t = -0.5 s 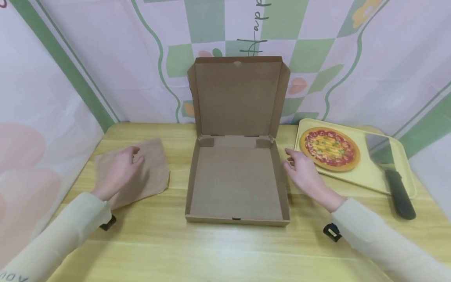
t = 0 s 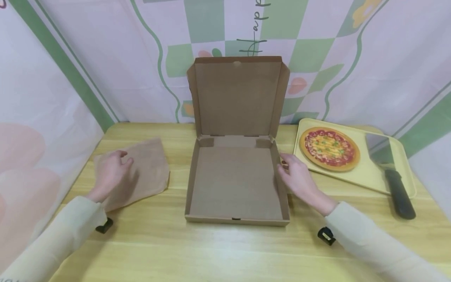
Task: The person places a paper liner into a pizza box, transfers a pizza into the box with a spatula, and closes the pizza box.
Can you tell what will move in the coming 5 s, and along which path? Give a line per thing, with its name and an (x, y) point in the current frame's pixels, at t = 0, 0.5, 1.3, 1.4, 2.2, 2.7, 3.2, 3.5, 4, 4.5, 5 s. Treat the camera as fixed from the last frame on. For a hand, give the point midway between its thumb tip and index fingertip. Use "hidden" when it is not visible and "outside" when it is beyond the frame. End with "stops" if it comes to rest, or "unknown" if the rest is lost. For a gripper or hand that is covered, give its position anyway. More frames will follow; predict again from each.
brown paper liner sheet: (135, 175) (135, 175) (135, 175) (135, 175) (132, 174) (133, 174) (134, 175) (136, 174) (136, 171) (136, 165) (132, 160)
left hand: (137, 156) (127, 158) (121, 174) (122, 176) (123, 178) (127, 179) (126, 173) (123, 179) (118, 175) (114, 166) (112, 163)

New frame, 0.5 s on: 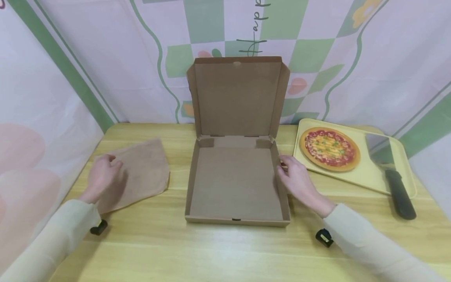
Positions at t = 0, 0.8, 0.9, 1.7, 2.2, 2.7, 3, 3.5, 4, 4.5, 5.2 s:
brown paper liner sheet: (133, 174) (133, 174) (133, 174) (131, 175) (132, 176) (133, 176) (135, 176) (136, 173) (135, 166) (132, 162) (142, 154)
left hand: (126, 159) (121, 175) (122, 176) (123, 178) (127, 180) (126, 174) (123, 179) (117, 175) (114, 167) (111, 164) (122, 154)

